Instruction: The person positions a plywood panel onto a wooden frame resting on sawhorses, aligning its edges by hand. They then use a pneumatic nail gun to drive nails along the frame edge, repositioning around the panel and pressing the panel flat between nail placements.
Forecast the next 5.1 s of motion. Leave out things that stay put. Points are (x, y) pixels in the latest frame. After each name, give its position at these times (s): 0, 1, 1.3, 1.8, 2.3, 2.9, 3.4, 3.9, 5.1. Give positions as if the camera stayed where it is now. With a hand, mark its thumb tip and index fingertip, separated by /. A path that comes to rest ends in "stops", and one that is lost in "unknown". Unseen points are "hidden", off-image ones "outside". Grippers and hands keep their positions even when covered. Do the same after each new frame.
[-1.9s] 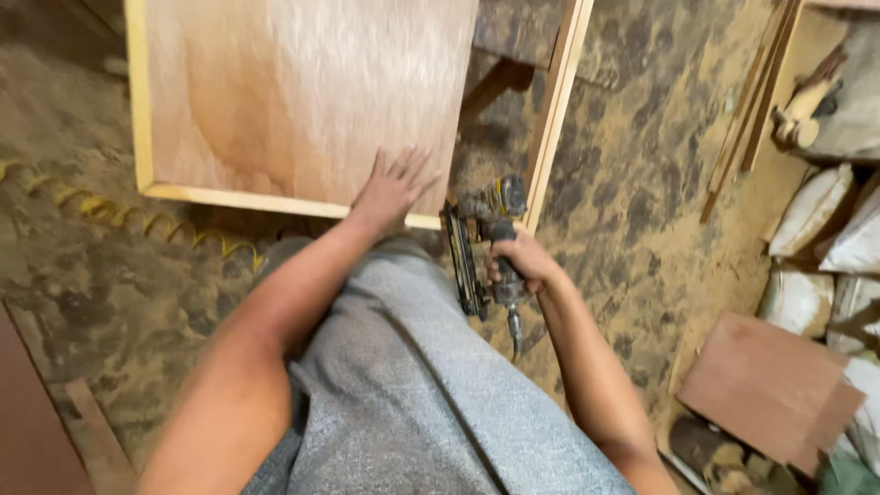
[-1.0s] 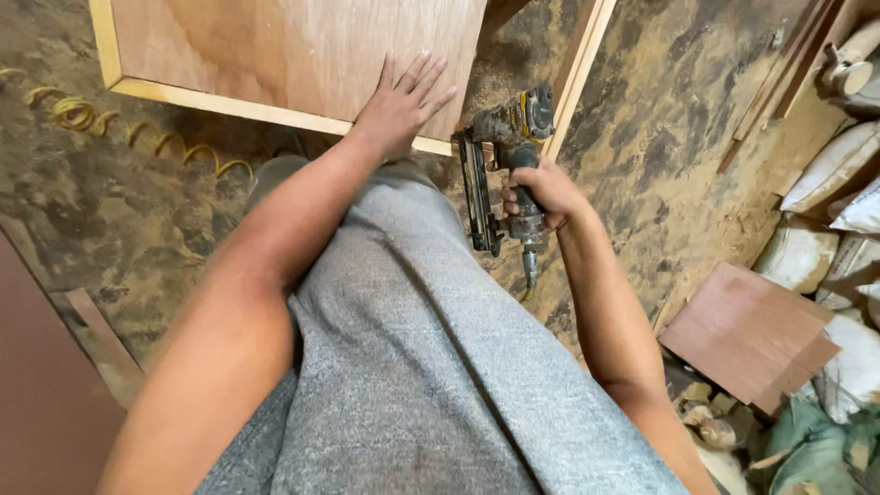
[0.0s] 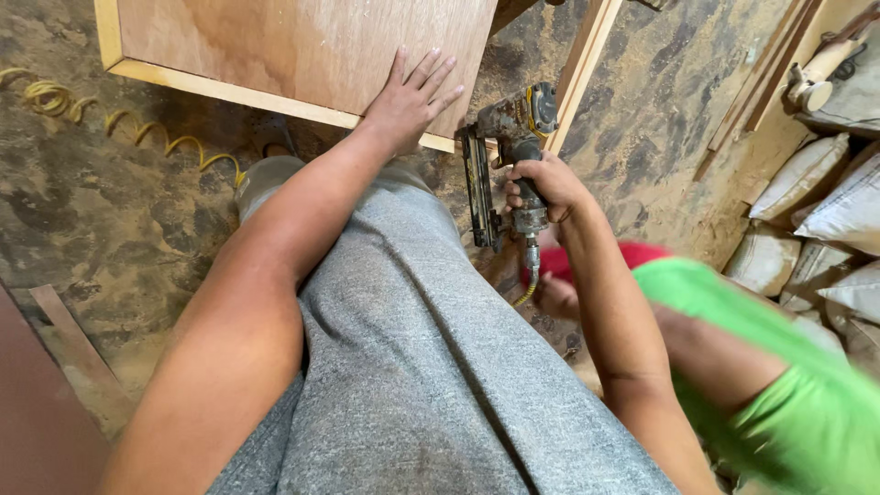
pneumatic nail gun: (516, 153) (517, 144) (514, 147) (533, 174) (462, 139) outside outside outside hidden
left hand: (416, 152)/(465, 86) (413, 139)/(458, 90) (410, 148)/(452, 93) (376, 142)/(370, 73) (106, 51)/(30, 6) outside outside outside unknown
right hand: (512, 172)/(513, 170) (518, 160)/(506, 157) (513, 165)/(501, 162) (535, 190)/(533, 183) (449, 154)/(452, 156) (114, 23)/(121, 27) outside outside unknown

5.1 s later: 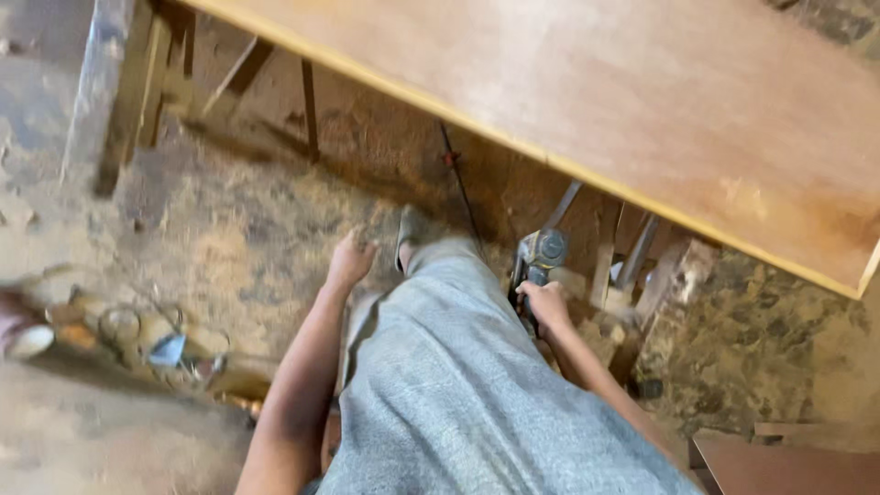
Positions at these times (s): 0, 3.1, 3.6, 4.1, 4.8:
pneumatic nail gun: (538, 269) (480, 141) (494, 216) (497, 205) (489, 151)
right hand: (520, 283)/(519, 295) (463, 152)/(465, 151) (479, 223)/(482, 219) (477, 220)/(477, 220) (482, 167)/(478, 165)

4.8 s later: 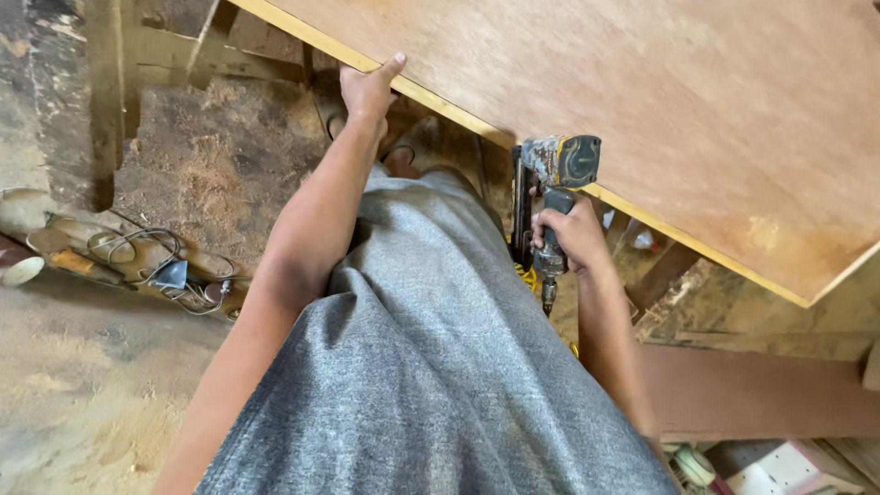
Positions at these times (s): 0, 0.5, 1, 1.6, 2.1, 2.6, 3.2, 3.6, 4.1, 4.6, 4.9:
pneumatic nail gun: (550, 195) (514, 148) (430, 85) (449, 91) outside outside outside outside outside outside outside
left hand: (407, 49)/(379, 39) (404, 55)/(384, 50) (336, 31)/(318, 26) (338, 26)/(313, 19) outside/(272, 23) outside outside outside outside outside outside
right hand: (540, 214)/(535, 206) (504, 177)/(498, 162) (425, 117)/(412, 99) (444, 118)/(440, 109) outside outside outside outside outside outside outside

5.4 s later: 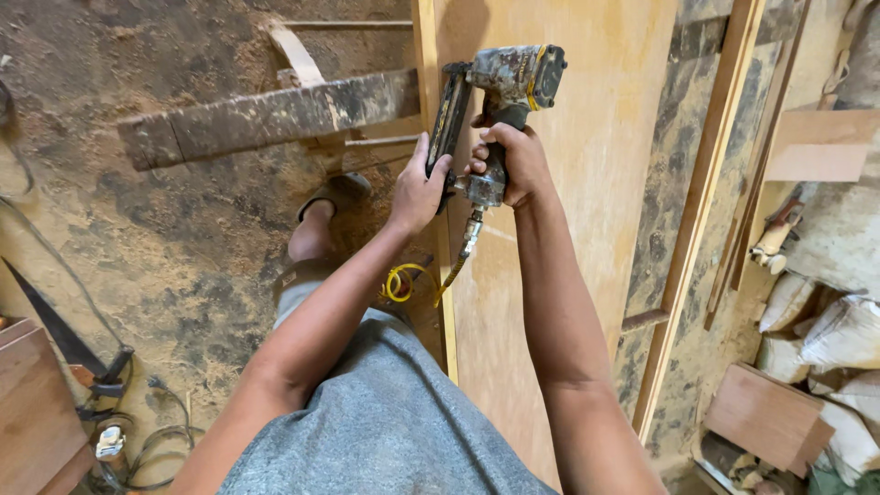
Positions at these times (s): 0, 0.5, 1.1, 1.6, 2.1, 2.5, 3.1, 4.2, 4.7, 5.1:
pneumatic nail gun: (496, 114) (497, 174) (492, 229) (490, 269) (488, 307) (484, 333) (485, 368) (478, 422) (469, 436) (463, 444)
left hand: (448, 155)/(420, 130) (448, 210)/(426, 184) (446, 258)/(430, 232) (445, 296)/(435, 269) (445, 333)/(435, 304) (444, 355)/(436, 325) (445, 388)/(441, 358) (440, 435)/(439, 406) (433, 449)/(434, 420) (429, 457)/(432, 430)
right hand: (487, 134)/(476, 122) (488, 194)/(477, 182) (484, 248)/(474, 235) (482, 289)/(473, 277) (481, 330)/(472, 314) (479, 354)/(470, 339) (479, 388)/(470, 376) (471, 440)/(466, 431) (463, 454)/(461, 447) (456, 461)/(453, 452)

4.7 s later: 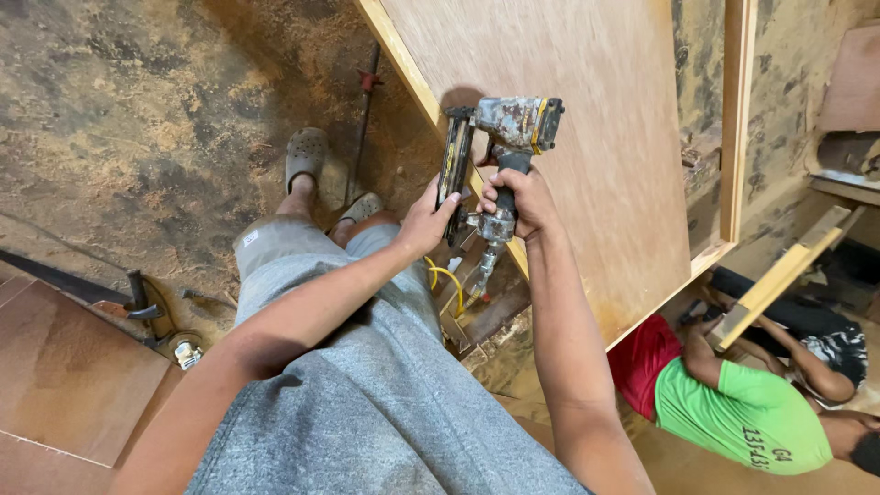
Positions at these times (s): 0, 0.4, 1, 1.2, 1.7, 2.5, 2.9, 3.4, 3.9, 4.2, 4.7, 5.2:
pneumatic nail gun: (500, 155) (499, 177) (498, 205) (500, 216) (501, 240) (492, 264) (494, 268) (501, 255) (504, 222) (500, 219) (504, 211) (508, 208)
left hand: (458, 194)/(448, 164) (461, 210)/(455, 184) (462, 235)/(457, 210) (465, 243)/(460, 221) (461, 226)/(432, 199) (444, 157)/(424, 138) (412, 142)/(377, 132) (441, 204)/(426, 201) (467, 226)/(474, 230) (465, 225)/(469, 235) (470, 226)/(476, 236) (471, 224)/(477, 234)
right hand: (498, 177)/(493, 173) (497, 197)/(489, 191) (495, 223)/(487, 216) (497, 233)/(488, 225) (497, 257)/(490, 245) (485, 278)/(478, 261) (488, 281)/(480, 264) (492, 271)/(489, 261) (500, 240)/(494, 231) (497, 239)/(485, 225) (500, 230)/(489, 223) (503, 228)/(497, 223)

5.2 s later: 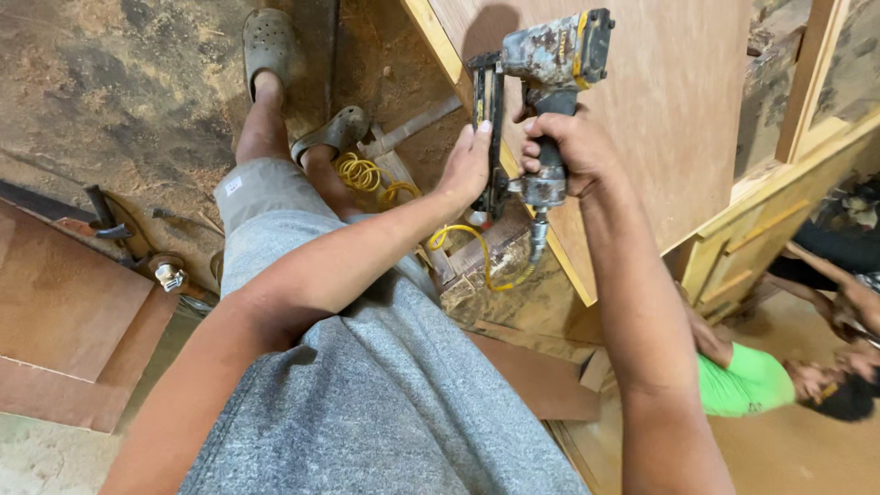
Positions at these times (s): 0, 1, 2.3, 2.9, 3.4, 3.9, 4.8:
pneumatic nail gun: (540, 96) (519, 93) (538, 162) (572, 223) (566, 231) (614, 198) (578, 150)
left hand: (483, 125)/(491, 141) (461, 102)/(466, 116) (486, 148)/(470, 127) (471, 83)/(460, 44) (455, 90)/(457, 60) (455, 95)/(440, 57) (453, 119)/(460, 76)
right hand: (530, 125)/(521, 118) (516, 115)/(500, 99) (529, 181)/(520, 167) (554, 233)/(554, 213) (546, 247)/(547, 226) (586, 204)/(599, 200) (491, 136)/(529, 108)

